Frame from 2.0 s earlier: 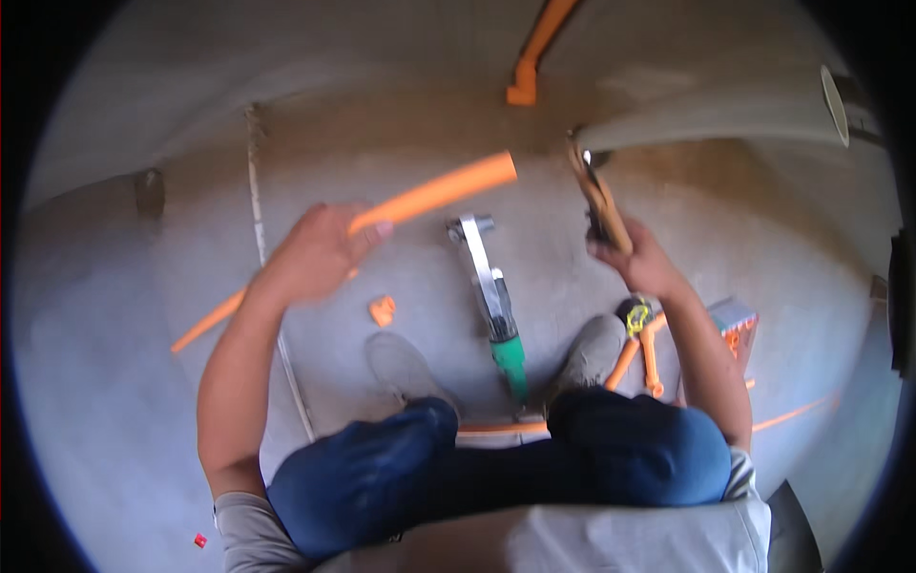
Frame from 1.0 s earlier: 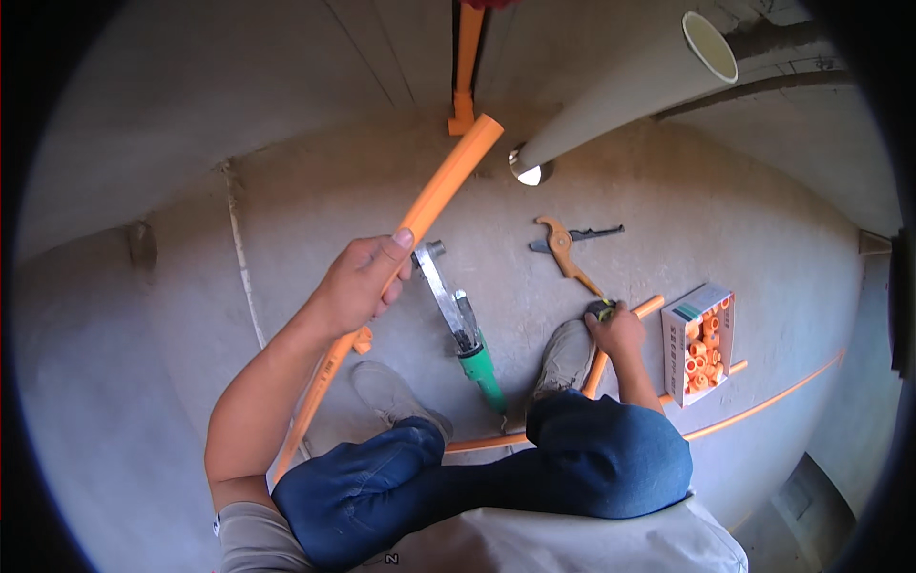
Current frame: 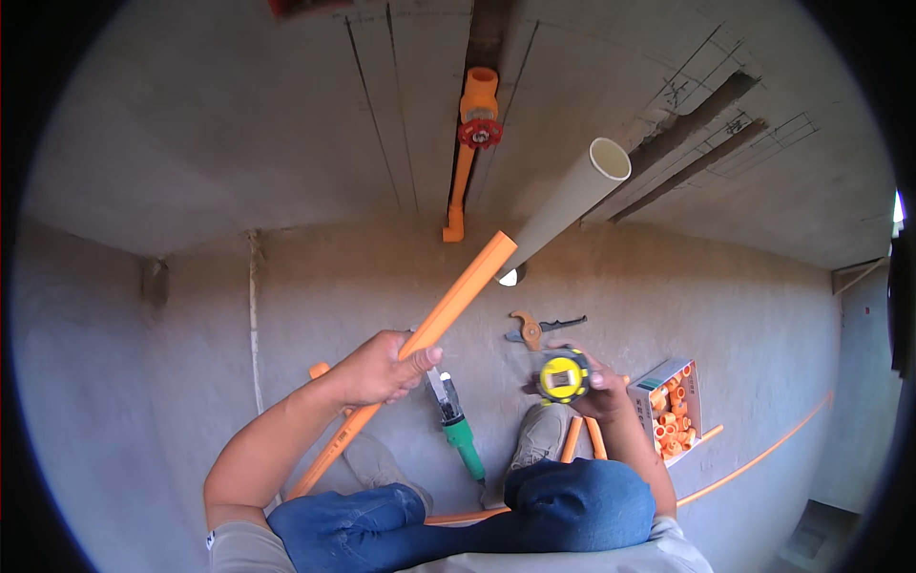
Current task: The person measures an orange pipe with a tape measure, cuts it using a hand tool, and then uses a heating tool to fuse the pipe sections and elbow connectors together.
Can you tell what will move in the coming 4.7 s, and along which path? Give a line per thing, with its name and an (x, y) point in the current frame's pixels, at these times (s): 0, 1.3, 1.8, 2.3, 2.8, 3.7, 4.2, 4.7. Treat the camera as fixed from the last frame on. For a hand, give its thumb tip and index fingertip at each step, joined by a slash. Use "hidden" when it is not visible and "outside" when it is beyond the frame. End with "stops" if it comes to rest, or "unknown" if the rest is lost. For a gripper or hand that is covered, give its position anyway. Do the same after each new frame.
long orange pipe: (404, 358) (259, 288) (309, 295) (315, 305) (319, 308) (319, 295) stops
yellow and black tape measure: (561, 377) (387, 426) (384, 410) (360, 421) (336, 427) stops
left hand: (444, 343)/(423, 370) (240, 230)/(280, 256) (298, 250)/(329, 272) (317, 265)/(346, 293) (315, 249)/(350, 276) (323, 202)/(366, 242) stops
right hand: (595, 378)/(545, 342) (343, 355)/(336, 387) (347, 324)/(326, 347) (353, 333)/(332, 360) (338, 350)/(315, 374) (338, 338)/(322, 364) stops

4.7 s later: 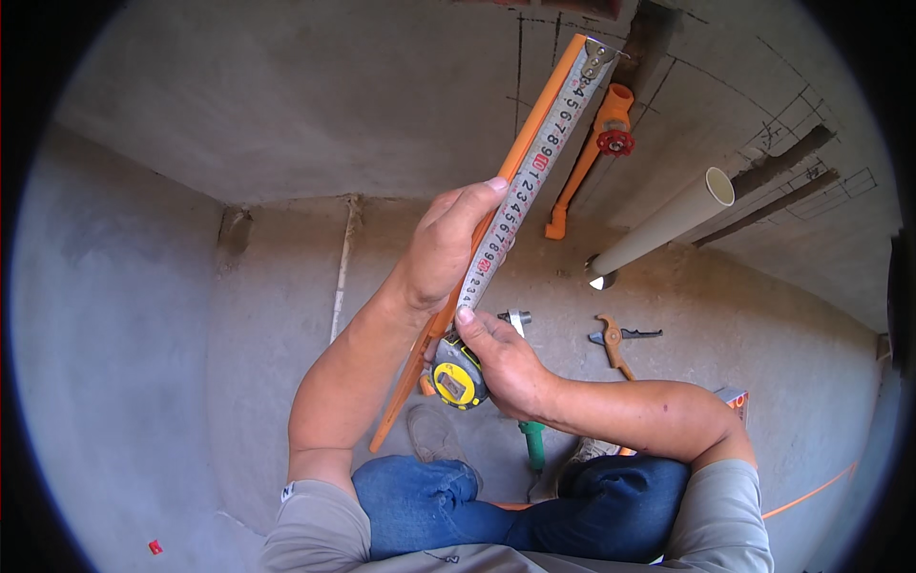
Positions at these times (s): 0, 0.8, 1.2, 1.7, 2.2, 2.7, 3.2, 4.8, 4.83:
long orange pipe: (469, 254) (472, 250) (472, 238) (470, 233) (470, 244) (473, 238) (474, 249) (431, 229) (426, 229)
yellow and black tape measure: (457, 377) (457, 377) (450, 376) (450, 374) (446, 374) (449, 375) (457, 376) (515, 373) (537, 368)
left hand: (495, 169)/(520, 214) (496, 163)/(517, 211) (488, 159)/(502, 214) (480, 159)/(497, 219) (487, 162)/(499, 218) (483, 156)/(502, 214) (495, 164)/(513, 218) (430, 163)/(456, 206) (431, 164)/(455, 209)
right hand: (464, 302)/(434, 330) (460, 305)/(434, 328) (456, 303)/(430, 320) (452, 298)/(432, 331) (449, 300)/(427, 320) (457, 302)/(432, 318) (463, 304)/(433, 326) (508, 320)/(485, 321) (541, 316)/(516, 315)

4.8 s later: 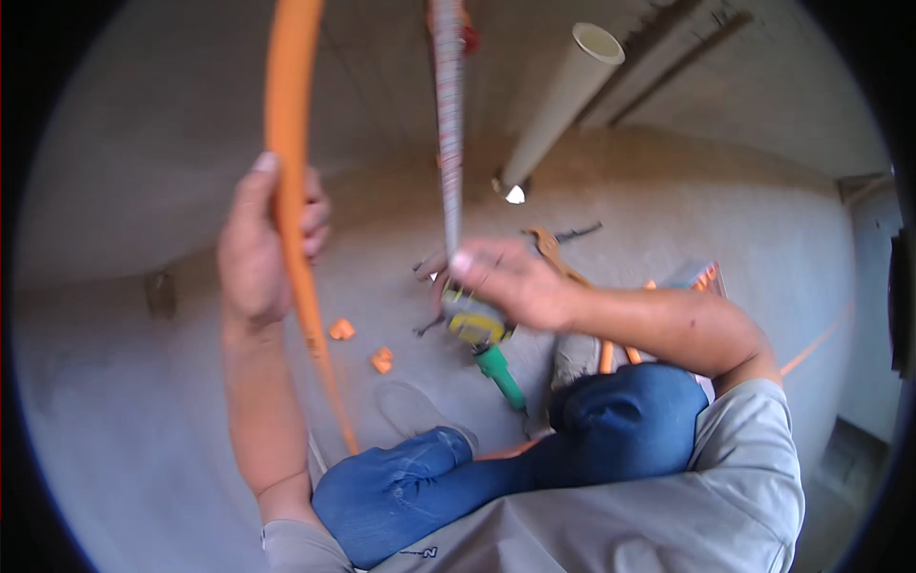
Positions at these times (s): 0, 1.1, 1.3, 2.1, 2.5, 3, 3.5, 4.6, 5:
long orange pipe: (291, 222) (409, 319) (389, 341) (381, 346) (382, 346) (380, 354) (372, 363) (330, 350) (365, 373)
orange-handled pipe cutter: (552, 251) (560, 255) (566, 246) (382, 331) (376, 336) (387, 343) (383, 351) (368, 337) (370, 299)
yellow and black tape measure: (475, 319) (641, 315) stops
left hand: (269, 151)/(314, 186) (441, 274)/(432, 309) (405, 296)/(407, 322) (348, 331)/(352, 319) (346, 337)/(348, 325) (344, 351)/(343, 331) (351, 369)/(331, 330) (316, 268)/(317, 249) (301, 319)/(303, 326)
right hand: (457, 263)/(434, 269) (588, 272)/(587, 254) (587, 280)/(582, 264) (453, 356)/(426, 291) (438, 358)/(412, 294) (449, 363)/(421, 308) (442, 366)/(411, 319) (423, 350)/(415, 329) (422, 317)/(411, 292)

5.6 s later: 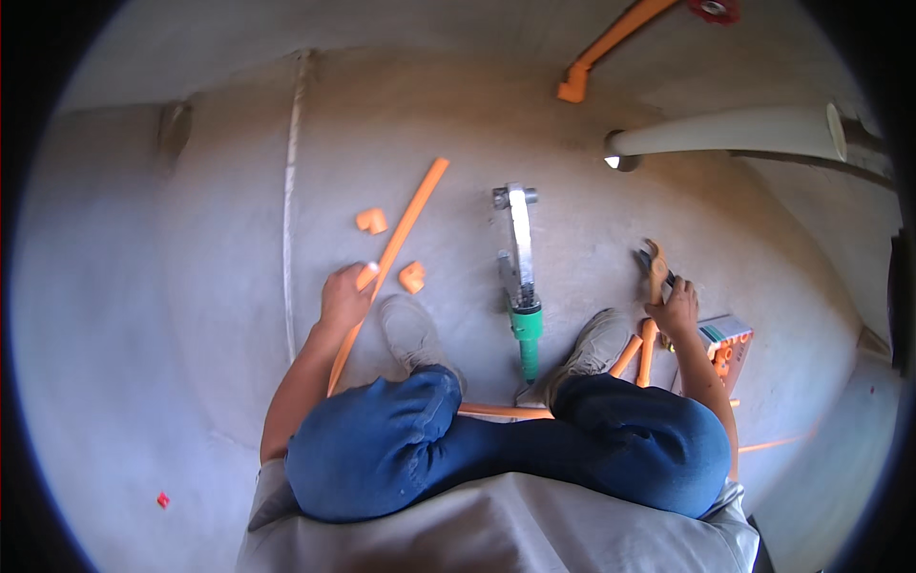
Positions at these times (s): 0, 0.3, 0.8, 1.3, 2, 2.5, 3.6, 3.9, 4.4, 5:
short orange pipe piece: (364, 279) (393, 262) (434, 216) (483, 148) (465, 212) (473, 218) stops
orange elbow connector: (412, 276) (421, 270) (556, 230) (617, 169) (554, 182) (553, 177) stops
left hand: (381, 275)/(373, 269) (430, 278)/(411, 259) (482, 185)/(478, 204) (519, 117)/(479, 161) (466, 218)/(455, 209) (469, 224)/(460, 222) (477, 228)/(463, 228) stops
right hand: (653, 302)/(676, 277) (652, 291)/(665, 256) (526, 297)/(524, 198) (588, 169)/(602, 146) (563, 216)/(558, 193) (561, 217)/(555, 191) unknown

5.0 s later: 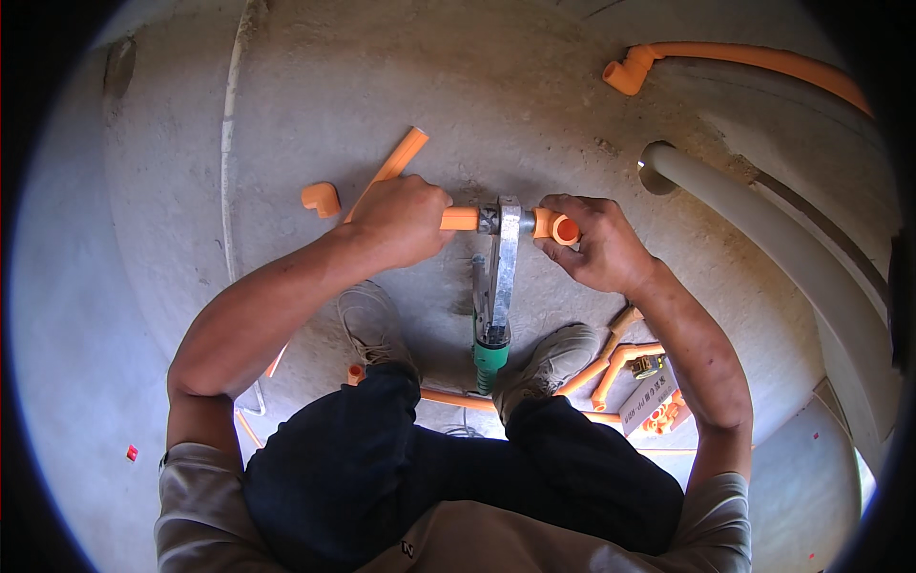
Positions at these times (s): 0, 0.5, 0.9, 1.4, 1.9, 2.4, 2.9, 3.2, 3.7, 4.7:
short orange pipe piece: (444, 219) (445, 219) (447, 220) (454, 219) (458, 218) stops
left hand: (443, 227)/(430, 217) (446, 225)/(433, 216) (447, 223)/(435, 215) (450, 225)/(442, 212) (451, 224)/(445, 211) (457, 225)/(449, 211) (454, 219)/(444, 211) (457, 219)/(447, 208) (462, 229)/(435, 212) (458, 215)/(448, 208)

